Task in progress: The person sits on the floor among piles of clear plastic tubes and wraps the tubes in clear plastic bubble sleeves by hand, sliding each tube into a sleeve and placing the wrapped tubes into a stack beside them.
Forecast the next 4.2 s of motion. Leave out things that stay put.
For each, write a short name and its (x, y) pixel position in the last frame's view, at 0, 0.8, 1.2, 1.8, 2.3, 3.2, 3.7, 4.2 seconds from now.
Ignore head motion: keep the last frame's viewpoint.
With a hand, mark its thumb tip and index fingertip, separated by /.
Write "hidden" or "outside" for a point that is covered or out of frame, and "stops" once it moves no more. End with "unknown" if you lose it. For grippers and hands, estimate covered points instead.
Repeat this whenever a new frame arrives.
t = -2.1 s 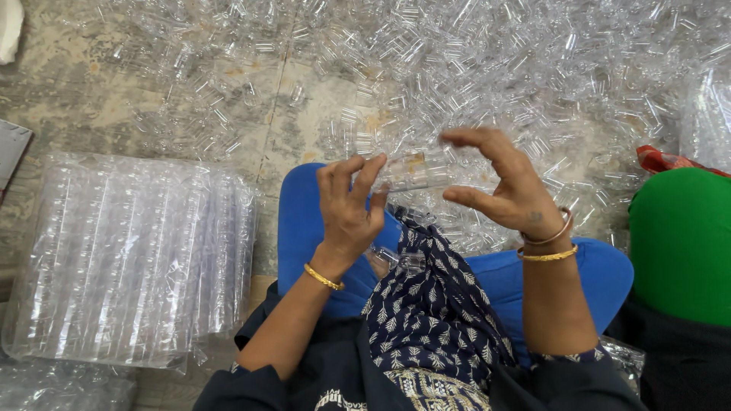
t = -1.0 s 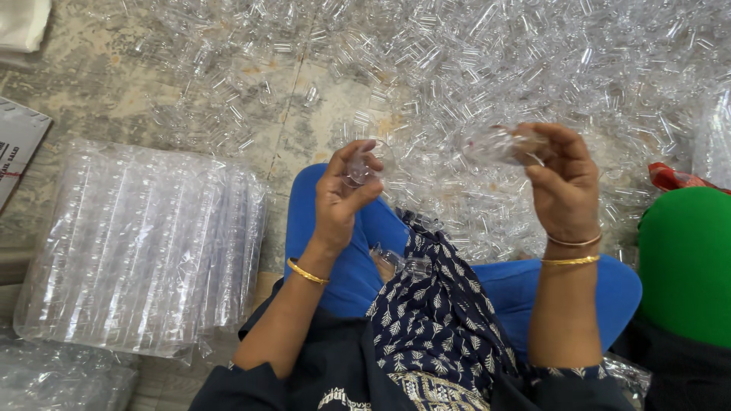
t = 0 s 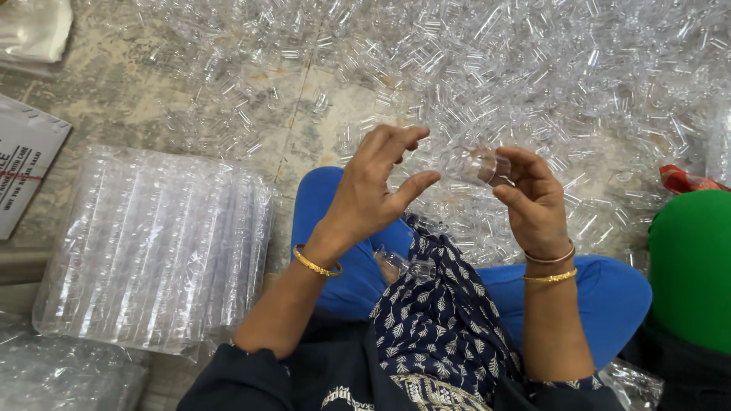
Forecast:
brown-stained clear plastic tube: (477, 167) (291, 134) hidden hidden hidden hidden hidden hidden
left hand: (435, 180)/(427, 132) (259, 165)/(254, 146) outside (311, 86)/(303, 91) (430, 131)/(431, 118) (273, 73)/(259, 68) unknown
right hand: (496, 191)/(504, 152) (494, 208)/(494, 165) (504, 204)/(500, 174) (622, 167)/(628, 164) (470, 156)/(473, 153) (611, 136)/(612, 136) unknown

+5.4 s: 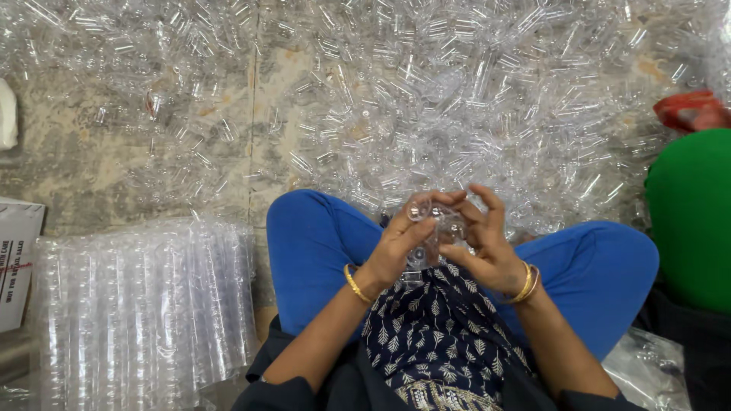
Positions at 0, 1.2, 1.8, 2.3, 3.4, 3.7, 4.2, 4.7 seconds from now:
nested stack of clear plastic tubes: (440, 228) (481, 217) (490, 205) (450, 224) (449, 214) (459, 211) (514, 204) (530, 197)
left hand: (423, 215)/(442, 196) (449, 156)/(428, 113) (410, 155)/(407, 136) (422, 205)/(429, 198) (427, 182)/(450, 182) (442, 190)/(445, 171) (474, 171)/(475, 139) (440, 141)/(443, 108)
right hand: (445, 252)/(458, 231) (493, 222)/(469, 208) (497, 203)/(482, 194) (449, 252)/(463, 201) (454, 226)/(450, 203) (449, 220)/(472, 190) (551, 186)/(503, 179) (564, 187)/(520, 175)

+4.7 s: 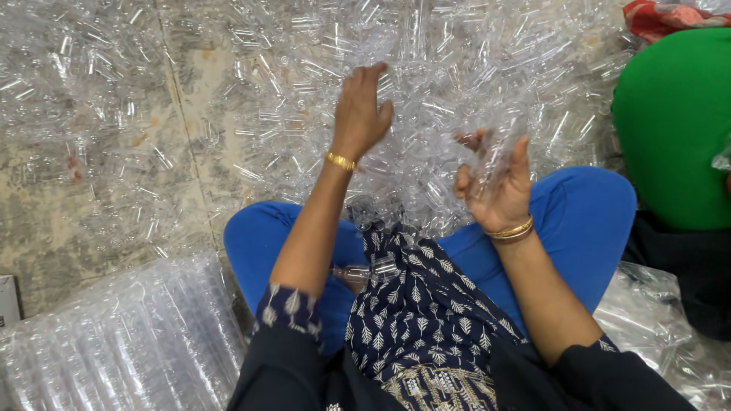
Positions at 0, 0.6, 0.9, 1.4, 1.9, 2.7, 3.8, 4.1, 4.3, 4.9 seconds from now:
single clear plastic tube: (376, 269) (376, 269) (376, 269) (376, 269) (376, 269) (376, 269) (376, 269) (376, 269) (356, 265) hidden
nested stack of clear plastic tubes: (495, 158) (496, 154) (523, 142) (523, 145) (523, 143) (492, 160) (418, 214) (338, 204) (330, 213) (331, 231)
left hand: (393, 112)/(387, 75) (421, 126)/(429, 84) (414, 129)/(422, 96) (432, 122)/(412, 84) (416, 97)/(412, 73) (417, 109)/(398, 94) (366, 260)/(364, 222) (351, 251)/(334, 219) (332, 258)/(313, 228) (342, 257)/(320, 228)
right hand: (528, 139)/(479, 136) (519, 138)/(477, 136) (557, 131)/(512, 120) (562, 131)/(512, 120) (563, 130)/(517, 120) (526, 136)/(484, 131) (430, 220)/(420, 211) (389, 288)/(369, 281) (373, 284)/(340, 274) (644, 249)/(663, 257)

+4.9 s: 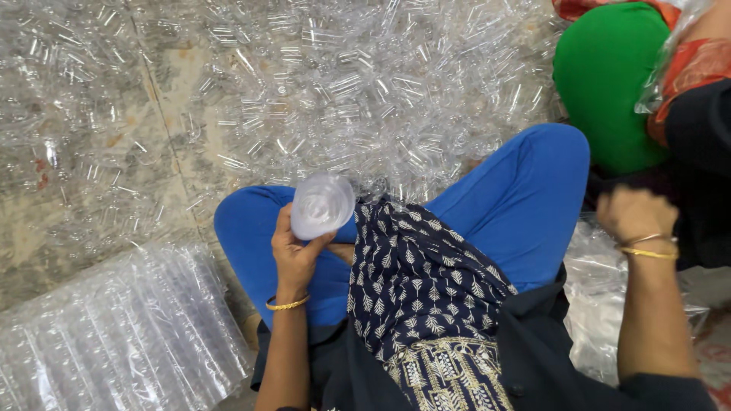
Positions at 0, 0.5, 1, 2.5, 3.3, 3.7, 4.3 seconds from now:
nested stack of clear plastic tubes: (321, 207) (301, 203) (355, 224) (340, 228) (204, 260) (360, 202) (365, 176)
clear plastic sleeve bag: hidden hidden (527, 193) (493, 224) (423, 189) (437, 137) (430, 141)
left hand: (334, 231)/(311, 205) (325, 229)/(301, 205) (403, 246)/(389, 220) (416, 253)/(395, 230) (334, 219)/(307, 205) (343, 247)/(324, 215) (373, 225)/(358, 196)
right hand: (599, 202)/(615, 207) (567, 219)/(571, 216) (432, 229)/(423, 222) (459, 221)/(461, 224) (462, 192)/(447, 183) (431, 201)/(381, 153) (360, 297)/(290, 279)

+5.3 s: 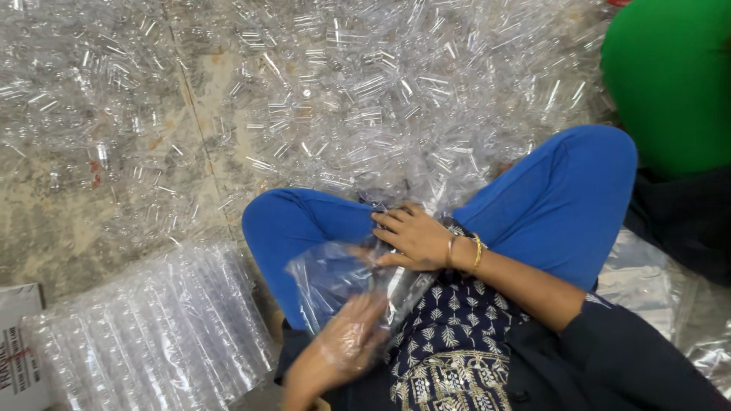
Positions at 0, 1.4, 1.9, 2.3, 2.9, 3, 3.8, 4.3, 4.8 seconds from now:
clear plastic sleeve bag: (377, 263) (391, 274) stops
nested stack of clear plastic tubes: hidden (391, 147) (422, 138) (423, 134) (405, 154) (405, 155) (448, 107) (441, 112) (481, 86)
left hand: (378, 333)/(383, 302) (387, 156)/(366, 117) (363, 103)/(366, 93) (347, 90)/(350, 92) (380, 149)/(377, 144) (382, 153)/(375, 132) (394, 84)/(373, 62) (399, 90)/(397, 87) (405, 55)/(417, 28)
right hand: (374, 264)/(366, 231) (400, 183)/(398, 118) (430, 146)/(412, 131) (410, 146)/(418, 119) (404, 177)/(399, 134) (403, 178)/(402, 139) (428, 124)/(445, 89) (426, 123)/(438, 97) (491, 77)/(472, 81)

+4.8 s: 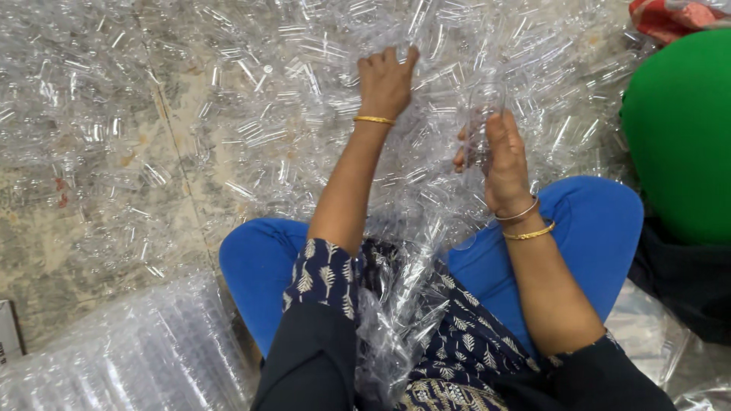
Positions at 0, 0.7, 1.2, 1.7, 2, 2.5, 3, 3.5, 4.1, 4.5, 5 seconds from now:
nested stack of clear plastic tubes: (413, 274) (413, 274) (413, 274) (413, 274) (413, 274) (413, 274) (413, 274) (413, 274) (405, 275) (398, 263) (390, 257)
clear plastic sleeve bag: (400, 304) (400, 304) (400, 304) (400, 304) (400, 304) (400, 304) (400, 304) (395, 304) (379, 270) (348, 274) (335, 288)
nested stack of clear plastic tubes: (484, 123) (484, 133) (498, 132) (483, 131) (460, 128) (454, 153) (345, 201) (319, 296) (375, 262) (378, 252) (368, 257)
left hand: (404, 70)/(418, 41) (451, 131)/(454, 79) (383, 61)/(369, 29) (349, 78)/(323, 58) (388, 86)/(363, 49) (307, 96)/(334, 68) (279, 258)/(238, 199) (269, 338)/(254, 308) (340, 346)/(328, 324) (327, 335)/(339, 315) (217, 175)/(198, 176)
right hand: (496, 118)/(475, 114) (519, 112)/(477, 106) (540, 109)/(492, 99) (519, 110)/(474, 101) (495, 118)/(451, 113) (482, 131)/(431, 150) (400, 245)/(408, 199) (390, 324)/(367, 323) (335, 410)/(262, 399) outside (475, 126)/(521, 93)

